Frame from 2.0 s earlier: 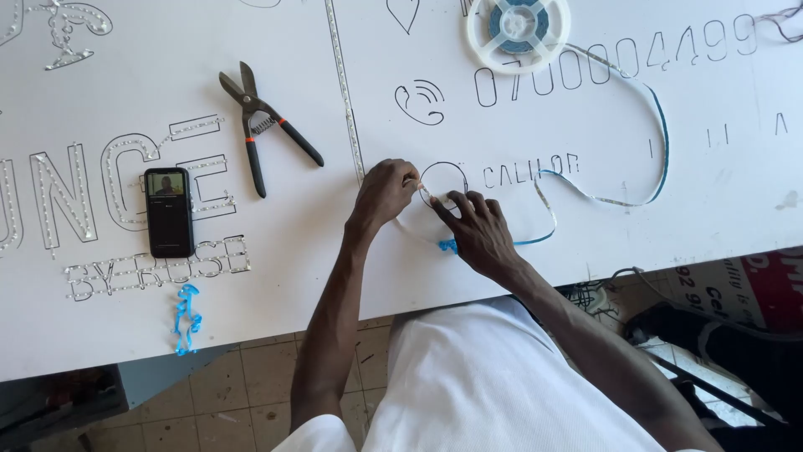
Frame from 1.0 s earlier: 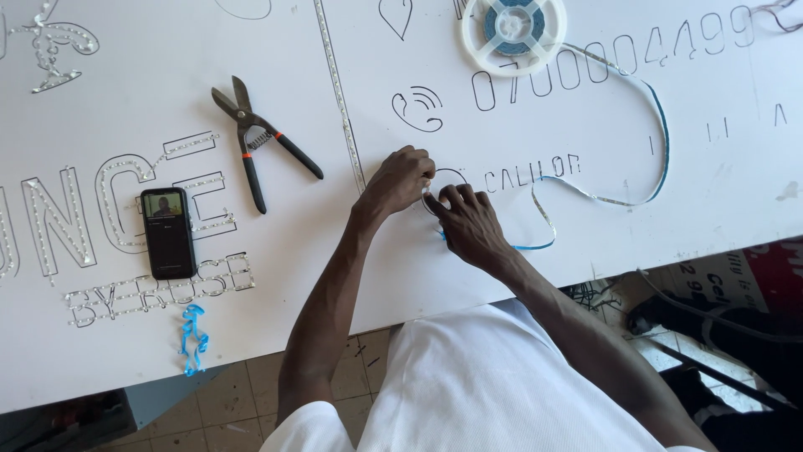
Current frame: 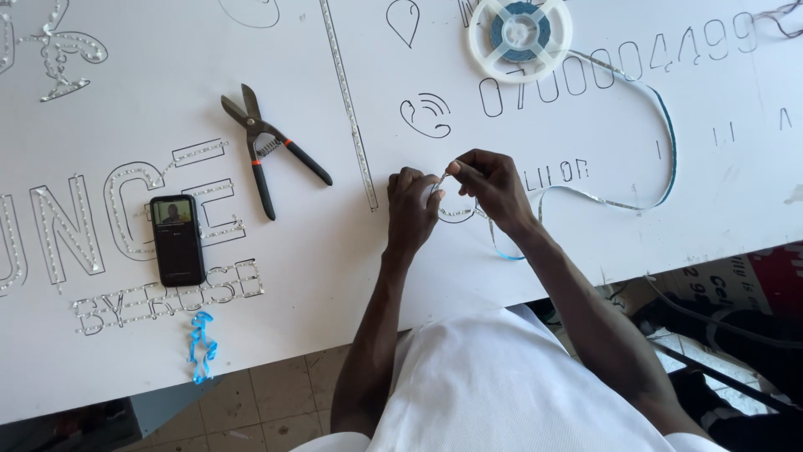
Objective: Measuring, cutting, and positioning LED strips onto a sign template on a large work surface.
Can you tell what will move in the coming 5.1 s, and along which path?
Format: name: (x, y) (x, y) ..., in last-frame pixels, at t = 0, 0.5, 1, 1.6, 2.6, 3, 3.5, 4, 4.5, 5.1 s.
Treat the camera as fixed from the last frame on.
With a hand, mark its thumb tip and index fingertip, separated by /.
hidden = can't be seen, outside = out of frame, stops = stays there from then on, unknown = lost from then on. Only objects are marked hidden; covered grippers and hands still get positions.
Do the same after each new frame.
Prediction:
LED strip with blue backing: (504, 255) (508, 223) (515, 224) (517, 224) (557, 207) (563, 206) (591, 208) (590, 211) (593, 210) (618, 178)
left hand: (439, 190)/(438, 184) (441, 188)/(439, 185) (441, 193)/(443, 192) (451, 181)/(454, 180) (470, 214)/(469, 188) (471, 219)/(477, 195) (473, 216)/(489, 195) (486, 204)/(480, 200) (487, 201)/(484, 198) (485, 201)/(489, 205)
right hand: (447, 164)/(450, 175) (482, 144)/(490, 155) (496, 156)/(503, 170) (494, 159)/(502, 182) (490, 200)/(496, 215) (495, 212)/(492, 213) (515, 204)/(512, 199) (512, 212)/(506, 211) (525, 214)/(515, 202) (724, 161)/(717, 156)

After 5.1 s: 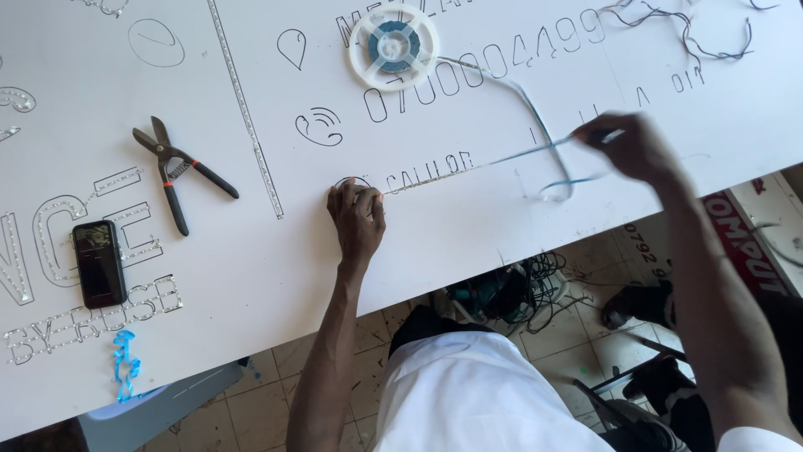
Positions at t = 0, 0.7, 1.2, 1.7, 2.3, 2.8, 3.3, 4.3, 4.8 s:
LED strip with blue backing: (489, 163) (438, 175) (469, 171) (461, 172) (460, 165) (459, 170) (459, 170) stops
crumpled blue backing tape: (565, 183) (452, 110) (452, 110) hidden hidden hidden hidden (535, 127) (532, 134)
left hand: (375, 198)/(380, 202) (377, 198)/(377, 197) (379, 195)/(377, 196) (381, 198)/(376, 202) (389, 206)/(380, 197) (415, 213)/(389, 192) (422, 210)/(390, 192) stops
right hand: (579, 138)/(575, 134) (448, 174)/(433, 140) (410, 197)/(404, 192) (469, 169)/(475, 169) (467, 162)/(475, 162) (461, 168)/(476, 169) (465, 166)/(476, 171) (471, 167)/(475, 170) (472, 168)/(474, 168)

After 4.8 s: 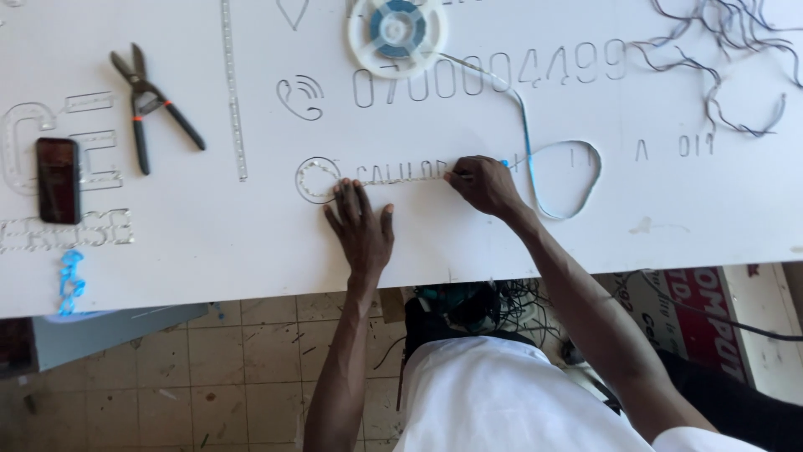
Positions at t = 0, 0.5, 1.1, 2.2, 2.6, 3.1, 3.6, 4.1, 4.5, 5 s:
white LED strip reel: (398, 30) (398, 30) (398, 30) (423, 30) (638, 38) stops
LED strip with blue backing: (444, 178) (445, 178) (444, 177) (448, 174) (448, 176) (442, 176) (446, 182) (448, 186) (451, 180) (412, 175)
crumpled blue backing tape: (503, 164) (504, 165) (505, 169) (509, 175) (509, 175) (507, 177) hidden hidden hidden (464, 246)
left hand: (392, 205)/(358, 182) (392, 206)/(358, 183) (392, 208)/(359, 184) (417, 37)/(377, 12) (385, 129)/(385, 119) (343, 181)/(340, 171) (356, 189)/(357, 182) (371, 206)/(347, 189) stops
right hand: (451, 178)/(455, 178) (449, 178)/(454, 182) (449, 176)/(456, 179) (451, 173)/(455, 181) (450, 170)/(457, 179) (447, 172)/(457, 181) (448, 181)/(456, 185) (457, 187)/(452, 182) (457, 180)/(451, 176) (424, 180)/(414, 179)

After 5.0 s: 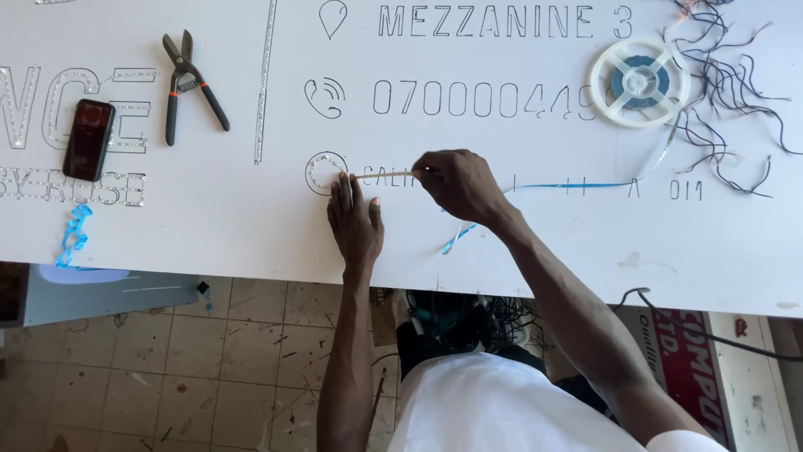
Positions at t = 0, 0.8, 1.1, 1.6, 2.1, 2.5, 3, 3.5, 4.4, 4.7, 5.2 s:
LED strip with blue backing: (414, 173) (446, 187) (442, 186) (448, 186) (506, 190) (503, 190) (547, 185) (517, 196) (520, 202) (544, 197) (535, 191)
crumpled blue backing tape: (452, 242) hidden hidden (480, 219) (605, 232) (600, 235) (659, 225) (741, 241) (741, 241) (757, 247) (740, 229)
left hand: (376, 200)/(354, 178) (381, 197)/(358, 177) (401, 198)/(381, 175) (438, 203)/(412, 178) (438, 202)/(411, 179) (479, 206)/(447, 179) (539, 216)/(516, 182) (541, 218)/(518, 184) (541, 216)/(518, 182) (545, 212)/(515, 184) (560, 207)/(525, 183)
right hand: (423, 175)/(415, 174) (450, 184)/(456, 189) (450, 184)/(458, 189) (460, 183)/(470, 185) (567, 183)/(577, 186) (567, 183)/(577, 189) (756, 182)/(760, 204) (560, 203)/(564, 195) (627, 207)/(626, 207) (747, 208)/(749, 206) (742, 194)/(743, 192)

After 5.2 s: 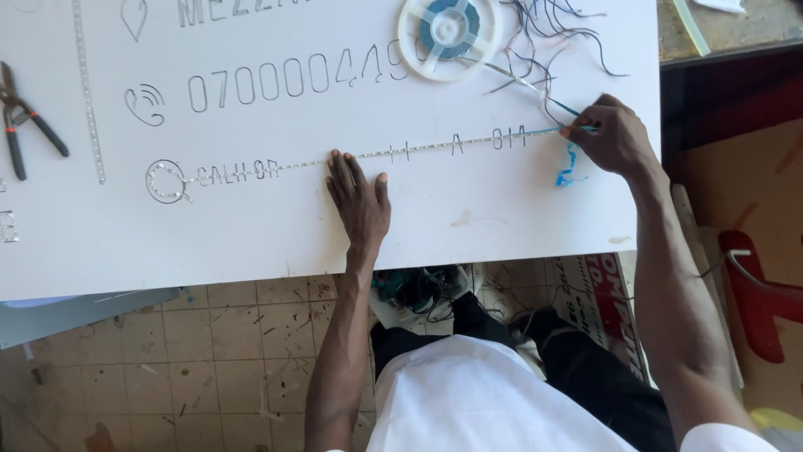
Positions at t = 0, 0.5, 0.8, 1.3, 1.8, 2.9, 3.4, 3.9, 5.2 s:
LED strip with blue backing: (427, 147) (400, 154) (398, 157) (387, 156) (389, 156) (412, 105) (412, 105) (412, 105) (374, 160)
black and orange tin snips: (16, 114) (16, 114) (16, 114) (16, 114) (16, 114) (16, 114) (16, 114) (67, 109) (577, 213)
left hand: (384, 175)/(350, 156) (467, 172)/(435, 145) (517, 173)/(488, 141) (524, 168)/(502, 136) (554, 172)/(531, 135) (233, 329)/(268, 235) (51, 223)/(37, 218) (81, 153)/(32, 145) (530, 159)/(541, 137)
right hand: (568, 131)/(573, 128) (570, 135)/(577, 132) (621, 118)/(627, 108) (552, 147)/(549, 128) (548, 137)/(546, 118) (318, 183)/(306, 151) (8, 262)/(16, 248) (65, 250)/(87, 242) (564, 255)/(565, 259)

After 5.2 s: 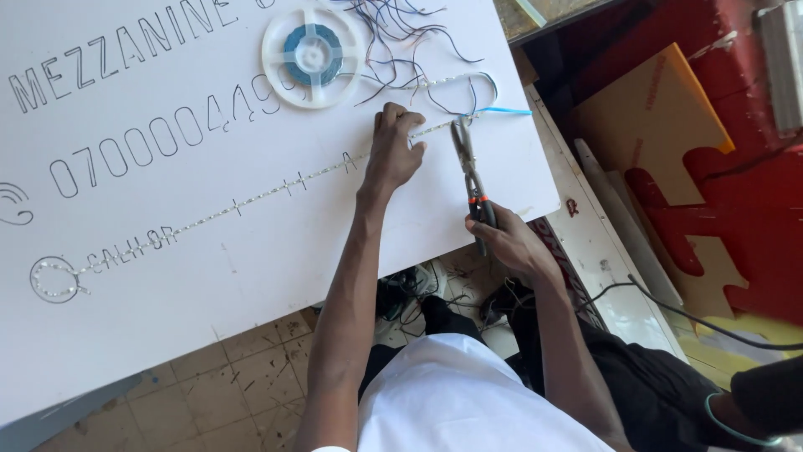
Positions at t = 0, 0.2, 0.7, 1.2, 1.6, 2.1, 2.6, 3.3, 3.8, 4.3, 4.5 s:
black and orange tin snips: (473, 186) (456, 188) (459, 198) (450, 191) (448, 187) (450, 184) (449, 181) (450, 182) (454, 180) (488, 180) (488, 188)
left hand: (419, 145)/(422, 122) (415, 145)/(424, 135) (416, 137)/(416, 131) (418, 135)/(417, 136) (420, 136)/(417, 138) (420, 136)/(417, 136) (419, 136)/(420, 134) (422, 136)/(420, 133) (419, 136)/(416, 134) (416, 129)/(412, 121) (430, 139)/(435, 129)
right hand: (466, 230)/(470, 233) (458, 234)/(463, 239) (455, 238)/(462, 245) (440, 220)/(446, 235) (436, 218)/(443, 232) (440, 216)/(452, 228) (437, 215)/(458, 227) (438, 214)/(459, 227) (440, 215)/(457, 228) (469, 217)/(470, 226) (472, 224)/(475, 230)

